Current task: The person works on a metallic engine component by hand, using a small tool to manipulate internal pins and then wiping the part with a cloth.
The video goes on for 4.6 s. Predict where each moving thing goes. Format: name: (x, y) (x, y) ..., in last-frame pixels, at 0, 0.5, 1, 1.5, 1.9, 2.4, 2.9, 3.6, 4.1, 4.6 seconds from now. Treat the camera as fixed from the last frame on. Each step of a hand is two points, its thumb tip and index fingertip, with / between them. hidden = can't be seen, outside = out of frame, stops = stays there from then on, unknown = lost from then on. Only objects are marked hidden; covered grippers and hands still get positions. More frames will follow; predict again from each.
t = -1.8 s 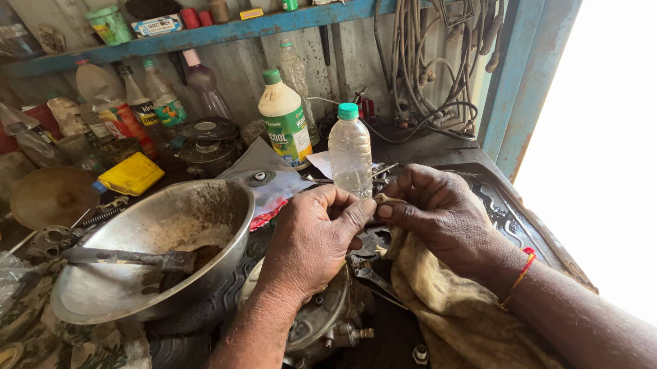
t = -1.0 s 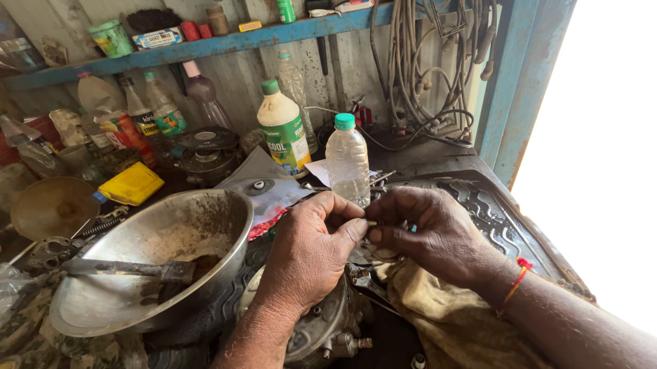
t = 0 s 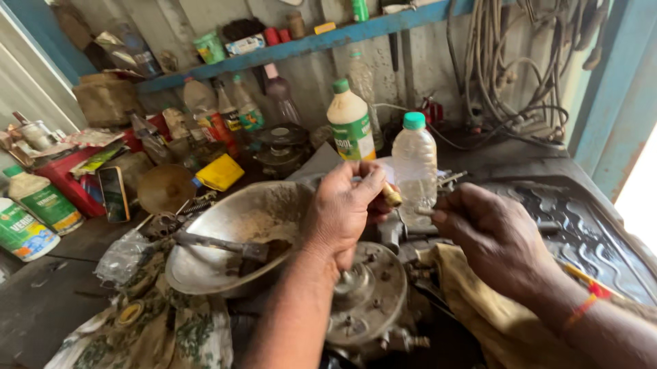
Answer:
brass tube fitting: (390, 194) (392, 206) (409, 211) (424, 216) (415, 211) (419, 210) (418, 209) (440, 222) (439, 219) (436, 211)
left hand: (385, 169)/(390, 181) (379, 185)/(382, 197) (395, 187)/(394, 203) (415, 205)/(408, 203) (429, 216)/(426, 181) (425, 215)/(420, 172) (425, 216)/(420, 169) (438, 238)/(447, 186) (436, 235)/(441, 175) (436, 229)/(440, 182)
right hand: (436, 218)/(446, 219) (441, 227)/(448, 221) (437, 233)/(443, 221) (445, 215)/(426, 208) (476, 181)/(420, 199) (493, 170)/(429, 187) (490, 170)/(426, 181) stops

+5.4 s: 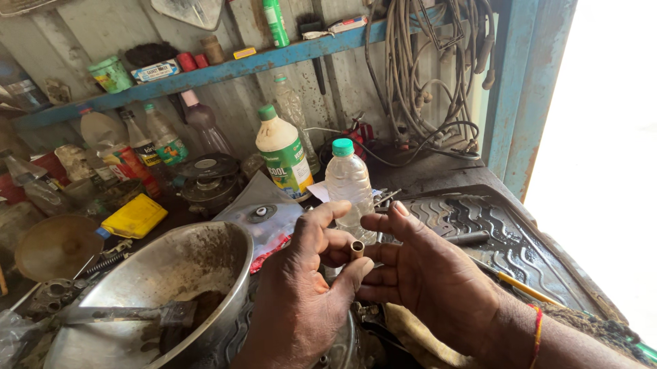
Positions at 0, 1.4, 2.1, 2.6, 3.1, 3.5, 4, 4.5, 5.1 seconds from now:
brass tube fitting: (356, 249) (360, 256) (364, 265) (365, 264) (368, 264) (370, 261) (370, 268) (366, 256) (359, 250)
left hand: (368, 266)/(342, 206) (367, 272)/(345, 196) (377, 281)/(354, 205) (377, 282)/(357, 203) (377, 279)/(362, 247) (375, 274)/(365, 251) (377, 279)/(364, 260) (374, 271)/(364, 244) (367, 264)/(360, 229)

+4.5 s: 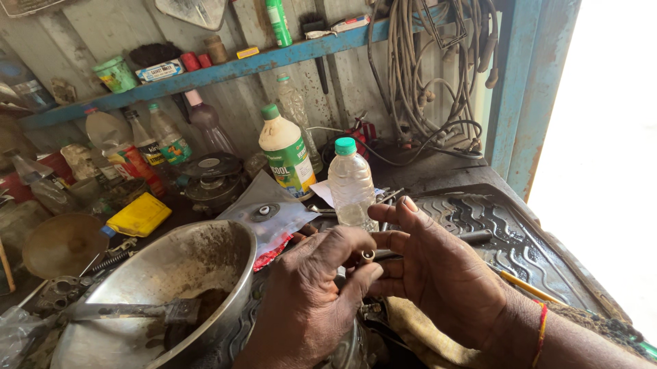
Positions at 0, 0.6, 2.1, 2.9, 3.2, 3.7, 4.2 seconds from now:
left hand: (376, 270)/(366, 243) (369, 262)/(362, 228) (365, 268)/(350, 197) (349, 242)/(337, 218) (353, 247)/(340, 211) (357, 256)/(343, 206) (363, 252)/(363, 243)
right hand: (412, 205)/(362, 216) (409, 205)/(360, 217) (395, 219)/(362, 221) (376, 254)/(368, 237) (376, 250)/(369, 246) (380, 250)/(369, 244) (379, 251)/(364, 248)

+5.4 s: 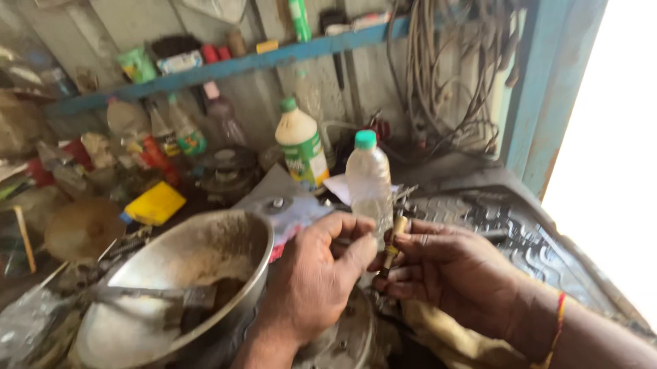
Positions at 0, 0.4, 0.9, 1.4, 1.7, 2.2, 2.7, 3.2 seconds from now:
brass tube fitting: (396, 238) (397, 237) (400, 263) (398, 311) (397, 311) (413, 273) (412, 271) (424, 261)
left hand: (374, 243)/(373, 233) (389, 256)/(380, 249) (385, 260)/(376, 258) (370, 233)/(370, 236) (378, 241)/(375, 241) (400, 286)/(395, 261) (398, 295)/(402, 274) (400, 293)/(399, 276)
right hand: (403, 237)/(383, 234) (404, 236)/(396, 233) (408, 261)/(406, 257) (401, 314)/(406, 308) (406, 317)/(403, 305) (427, 274)/(418, 270) (420, 274)/(413, 260) (437, 259)/(439, 248)

